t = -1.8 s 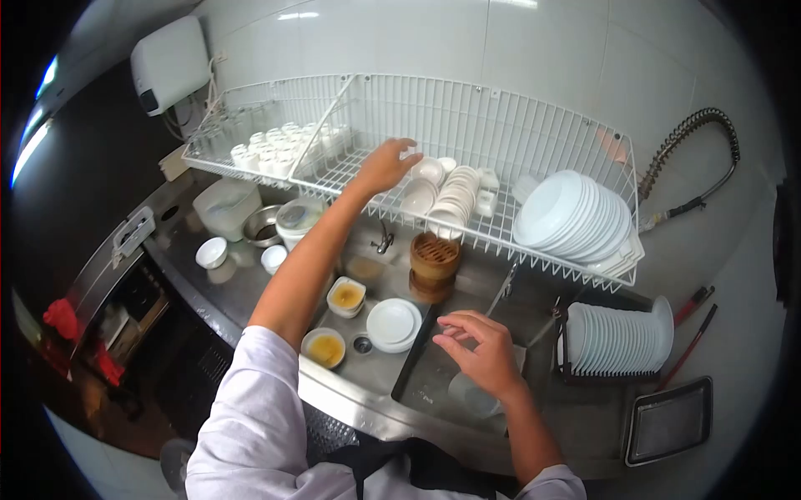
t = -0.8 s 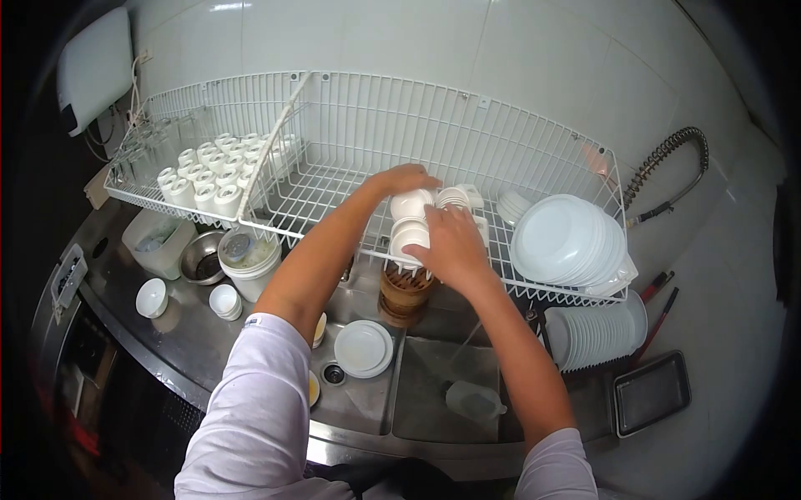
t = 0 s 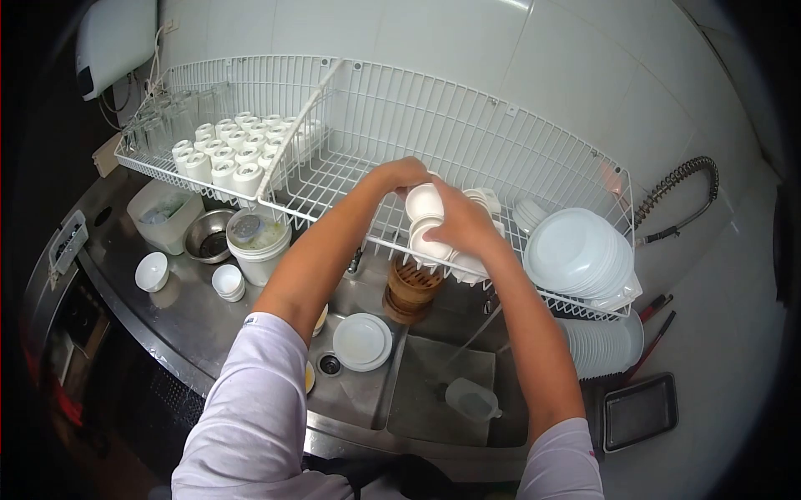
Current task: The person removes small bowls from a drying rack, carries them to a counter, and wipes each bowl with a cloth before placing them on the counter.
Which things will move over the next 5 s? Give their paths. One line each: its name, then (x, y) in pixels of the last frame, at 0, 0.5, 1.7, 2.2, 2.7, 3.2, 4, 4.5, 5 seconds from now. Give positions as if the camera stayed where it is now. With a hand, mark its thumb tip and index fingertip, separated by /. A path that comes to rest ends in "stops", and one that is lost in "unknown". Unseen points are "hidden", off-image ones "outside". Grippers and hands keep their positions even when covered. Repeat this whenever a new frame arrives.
stack of small white bowls: (427, 230) (423, 222) (424, 231) (406, 223) (405, 224) (409, 224) stops
left hand: (435, 184)/(426, 187) (443, 189)/(438, 187) (436, 197)/(430, 198) (412, 193)/(404, 177) (387, 236)/(404, 190) (409, 226)/(416, 190) (396, 241)/(417, 207) (384, 239)/(421, 203) (394, 248)/(429, 209)
right hand: (431, 234)/(437, 177) (426, 233)/(430, 196) (433, 243)/(443, 200) (408, 236)/(424, 193) (423, 244)/(429, 209) (427, 243)/(416, 212) (435, 240)/(436, 214) (440, 235)/(433, 209) (436, 230)/(436, 210)

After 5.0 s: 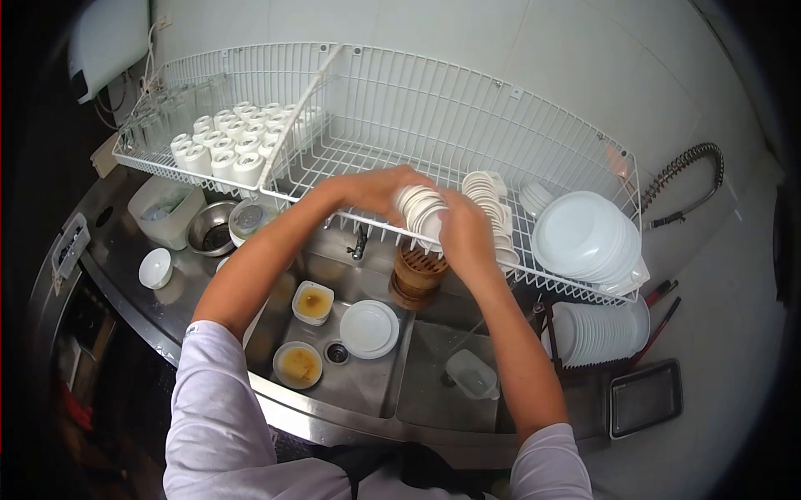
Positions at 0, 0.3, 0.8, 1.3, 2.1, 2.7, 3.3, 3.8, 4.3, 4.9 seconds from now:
stack of small white bowls: (421, 210) (415, 206) (413, 209) (417, 190) (446, 182) (387, 230) (361, 431) (373, 441) (376, 448) (370, 447)
stack of small white bowls: (497, 225) (497, 225) (497, 225) (497, 225) (497, 225) (497, 225) (497, 225) (497, 225) (480, 230) (486, 226)
left hand: (401, 234)/(436, 193) (396, 228)/(422, 182) (403, 230)/(417, 193) (414, 199)/(405, 171) (435, 190)/(439, 145) (357, 247)/(350, 208) (344, 421)/(361, 417) (358, 414)/(386, 420) (363, 419)/(390, 423) (357, 422)/(379, 421)
right hand: (444, 214)/(443, 194) (433, 203)/(438, 190) (421, 195)/(429, 185) (423, 176)/(433, 177) (463, 168)/(466, 166) (381, 225)/(416, 181) (360, 445)/(359, 405) (424, 397)/(434, 354) (485, 243)/(480, 209) (485, 241)/(488, 204)

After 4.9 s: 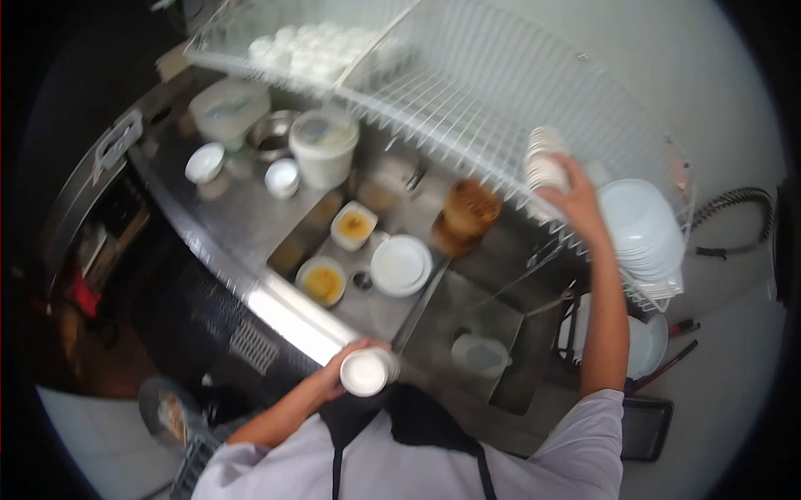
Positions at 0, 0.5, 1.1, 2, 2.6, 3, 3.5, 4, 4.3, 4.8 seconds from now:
stack of small white bowls: (368, 371) (369, 368) (363, 354) (363, 347) (361, 337) (364, 337) (344, 329) (328, 352) (298, 375) (184, 351)
stack of small white bowls: (546, 176) (434, 340) (352, 391) (343, 382) (343, 371) (344, 370) (324, 362) (317, 389) (299, 409) (195, 384)
stack of small white bowls: (544, 140) (544, 140) (544, 140) (542, 163) (544, 162) (540, 161) (536, 163) (575, 143) (578, 144) (269, 283)
left hand: (365, 339)/(386, 346) (365, 337)/(386, 344) (357, 334)/(378, 343) (349, 331)/(377, 341) (347, 324)/(374, 335) (349, 324)/(375, 335) (328, 318)/(355, 327) (312, 344)/(340, 349) (282, 367)/(309, 368) (173, 349)/(192, 344)
right hand: (542, 189)/(552, 156) (437, 335)/(427, 306) (346, 399)/(354, 358) (542, 165)/(573, 163) (547, 174)/(558, 143) (538, 166)/(531, 127) (530, 165)/(529, 145) (581, 131)/(571, 128) (590, 143)/(569, 133) (237, 269)/(227, 272)

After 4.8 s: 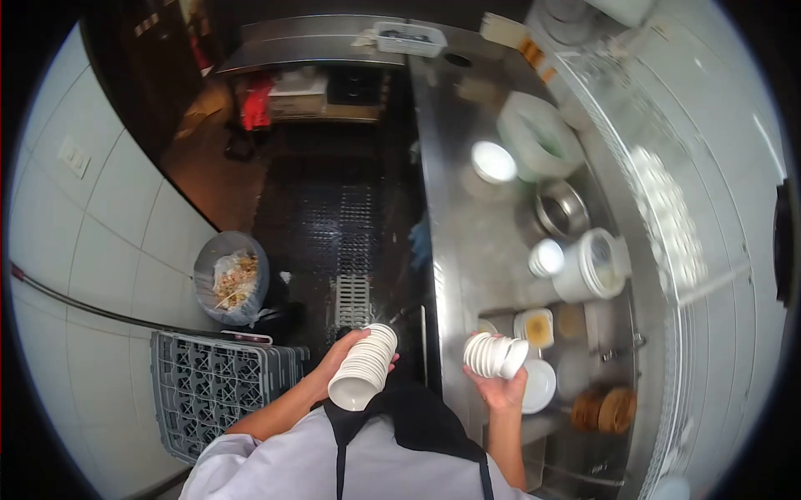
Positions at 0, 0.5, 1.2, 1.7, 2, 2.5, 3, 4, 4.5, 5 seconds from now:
stack of small white bowls: (377, 343) (294, 196) (299, 73) (284, 35) (282, 26) (290, 16) (287, 12) (282, 12) stops
stack of small white bowls: (358, 379) (286, 240) (294, 100) (276, 55) (274, 43) (283, 29) (278, 25) (274, 24) (275, 27) (285, 21)
stack of small white bowls: (496, 356) (436, 207) (360, 61) (347, 45) (337, 41) (343, 29) stops
left hand: (367, 330)/(390, 343) (285, 204)/(305, 209) (288, 87)/(304, 89) (275, 47)/(287, 49) (273, 37)/(284, 40) (281, 25)/(288, 28) (280, 20)/(288, 25) (276, 20)/(283, 24) (276, 24)/(284, 25) (273, 28)/(281, 27)
right hand: (517, 353)/(498, 337) (452, 196)/(436, 188) (365, 50)/(359, 53) (345, 36)/(347, 41) (334, 35)/(339, 38) (338, 23)/(340, 28) (347, 23)/(353, 26) (342, 23)/(347, 21) (320, 11)/(323, 13) (284, 15)/(284, 16)

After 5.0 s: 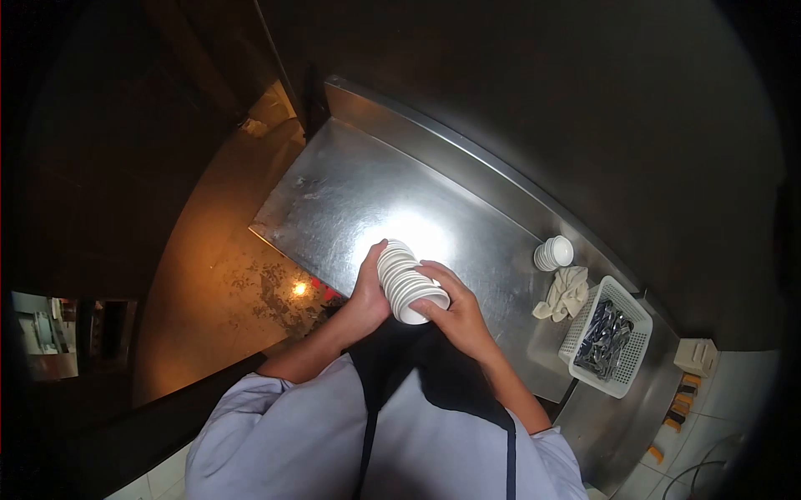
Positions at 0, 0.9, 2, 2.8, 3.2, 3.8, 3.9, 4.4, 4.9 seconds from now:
stack of small white bowls: (397, 261) (443, 232) (445, 256) (489, 245) (501, 211) stops
stack of small white bowls: (417, 296) (472, 270) (524, 237) stops
cream cloth: (566, 294) (566, 294) (566, 294) (566, 294) (566, 294) (565, 297) (559, 300) (560, 297) (507, 311)
left hand: (382, 241)/(405, 248) (430, 208)/(454, 218) (440, 229)/(453, 236) (485, 220)/(476, 240) (494, 218)/(485, 199) (502, 199)/(505, 187) (542, 214)/(555, 211) outside (435, 460)/(442, 471)
right hand: (416, 301)/(420, 271) (479, 272)/(478, 250) (525, 232)/(525, 235) (491, 239)/(489, 243) (501, 238)/(500, 238) (546, 310)/(549, 311) (525, 319)/(528, 319) (536, 304)/(554, 298) (502, 320)/(508, 312)

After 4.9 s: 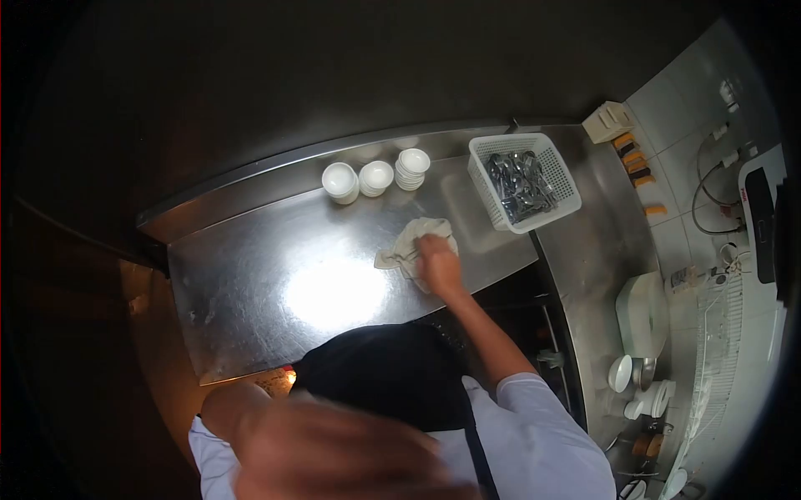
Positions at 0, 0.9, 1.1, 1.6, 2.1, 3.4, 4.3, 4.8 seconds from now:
cream cloth: (417, 246) (499, 197) (543, 189) (455, 285) (395, 328) (225, 352) (306, 351) (308, 324)
small white bowl: hidden hidden hidden hidden (405, 163) (162, 326) (263, 300) (309, 287)
left hand: (402, 460)/(426, 459) (455, 230)/(456, 207) (489, 222)/(479, 180) (428, 278)/(400, 256) (402, 289)/(368, 280) (175, 380)/(168, 365) (270, 318)/(274, 307) (295, 300)/(291, 299)
right hand: (421, 256)/(418, 246) (536, 155)/(518, 148) (569, 140)/(554, 131) (443, 234)/(434, 242) (416, 166)/(424, 161) (379, 234)/(364, 214) (302, 319)/(296, 316) (304, 285)/(310, 286)

